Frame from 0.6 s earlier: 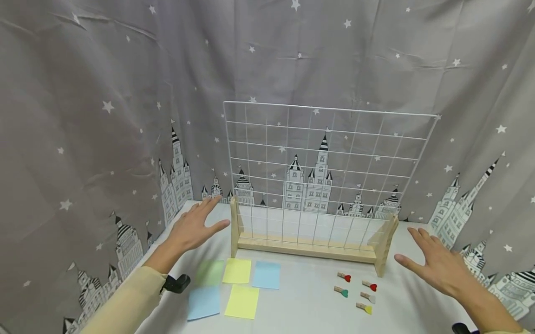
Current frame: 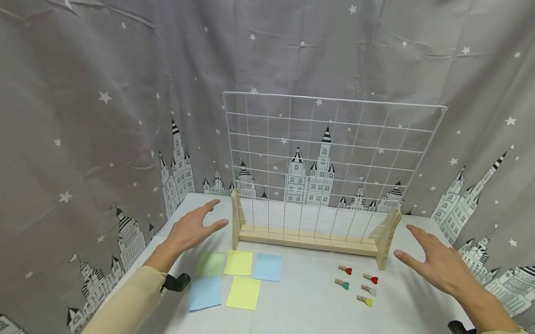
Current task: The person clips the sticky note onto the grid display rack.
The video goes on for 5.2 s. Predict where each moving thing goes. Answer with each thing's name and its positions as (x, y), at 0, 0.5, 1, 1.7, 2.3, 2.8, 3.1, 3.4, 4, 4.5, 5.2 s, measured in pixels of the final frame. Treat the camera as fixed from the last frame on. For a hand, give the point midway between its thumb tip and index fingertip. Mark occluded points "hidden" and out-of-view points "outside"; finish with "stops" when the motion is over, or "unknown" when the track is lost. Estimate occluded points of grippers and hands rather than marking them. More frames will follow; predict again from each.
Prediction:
left hand: (213, 209) (209, 219) (207, 225) (206, 235) (205, 239) (205, 245) (203, 250) stops
right hand: (391, 238) (387, 241) (375, 245) (367, 257) (367, 261) (363, 269) (363, 273) (362, 275) stops

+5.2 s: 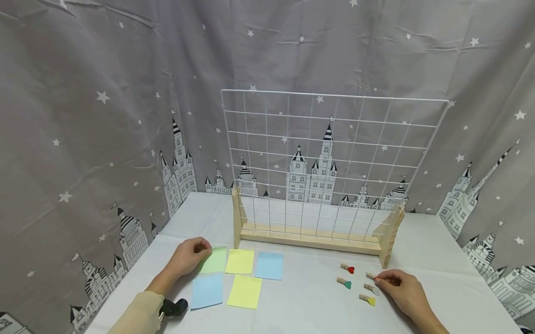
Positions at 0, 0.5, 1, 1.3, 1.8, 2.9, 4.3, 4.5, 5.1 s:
green sticky note: (213, 260) (213, 258) (213, 255) (214, 249) (217, 240) (227, 218) (239, 197) (242, 193) (251, 180)
wooden clip with red heart: (373, 276) (376, 273) (379, 269) (380, 268) (378, 261) (363, 241) (305, 194) (296, 188) (276, 174)
left hand: (201, 250) (201, 247) (200, 242) (201, 236) (204, 227) (214, 205) (225, 186) (226, 182) (230, 173)
right hand: (365, 278) (368, 274) (371, 269) (371, 267) (371, 256) (355, 235) (297, 190) (289, 185) (269, 172)

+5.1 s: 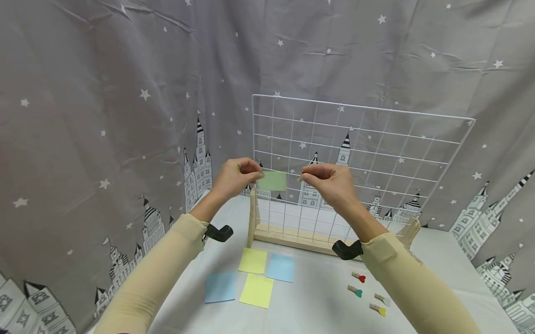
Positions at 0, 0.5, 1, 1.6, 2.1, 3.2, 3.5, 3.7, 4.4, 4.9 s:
green sticky note: (273, 181) (272, 178) (273, 173) (275, 170) stops
wooden clip with red heart: (300, 177) (292, 170) (284, 160) (279, 152) (278, 150) (277, 152) stops
left hand: (252, 174) (254, 167) (256, 161) (256, 158) (256, 157) (256, 155) (256, 155) (256, 154) (255, 155) (249, 157)
right hand: (292, 174) (284, 167) (275, 158) (272, 152) (272, 152) (272, 155) (272, 155) (271, 154) (269, 150) (278, 149)

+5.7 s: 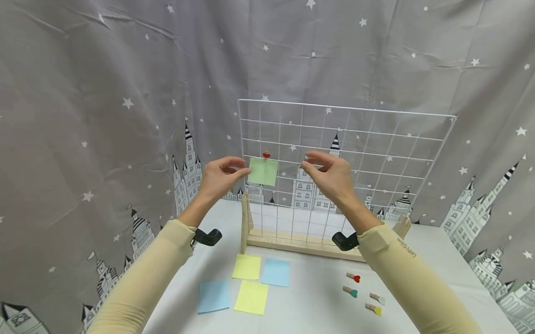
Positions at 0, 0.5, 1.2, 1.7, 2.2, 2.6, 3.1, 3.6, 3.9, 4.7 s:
left hand: (238, 168) (230, 175) (226, 185) (227, 197) (227, 207) (230, 213) (230, 220) (230, 226) (230, 230) (229, 239)
right hand: (293, 160) (314, 173) (339, 193) (350, 207) (354, 219) (358, 228) (364, 241) (373, 248) (374, 255) (374, 269)

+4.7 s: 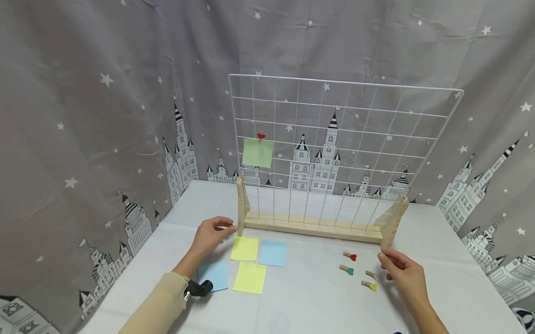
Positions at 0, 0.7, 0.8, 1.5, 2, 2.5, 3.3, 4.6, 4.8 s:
wooden clip with white heart: (373, 275) (373, 275) (373, 275) (373, 275) (373, 274) (373, 274) (376, 269) (381, 261) (381, 257)
left hand: (225, 224) (226, 230) (227, 230) (229, 234) (229, 236) (227, 239) (229, 237) (227, 232) (227, 231)
right hand: (370, 251) (368, 259) (367, 261) (364, 268) (365, 271) (365, 274) (368, 269) (370, 257) (371, 253)

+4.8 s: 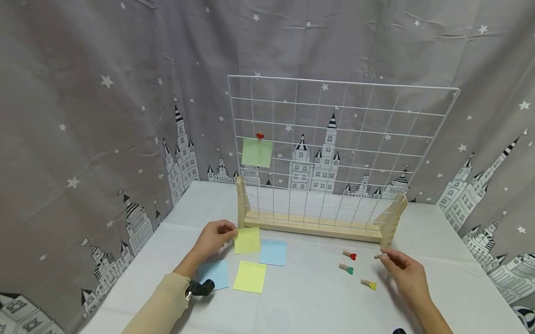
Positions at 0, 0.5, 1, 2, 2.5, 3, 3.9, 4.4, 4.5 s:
yellow sticky note: (247, 240) (250, 235) (252, 230) (261, 215) (276, 206) (284, 192) (290, 173) (291, 170) (291, 169)
wooden clip with white heart: (380, 256) (383, 243) (378, 231) (372, 213) (363, 202) (357, 195) (335, 178) (323, 165) (321, 163)
left hand: (227, 231) (230, 225) (233, 219) (241, 202) (257, 193) (263, 179) (269, 161) stops
right hand: (370, 252) (372, 237) (370, 227) (364, 208) (354, 200) (348, 193) (328, 174) (314, 162) (312, 159)

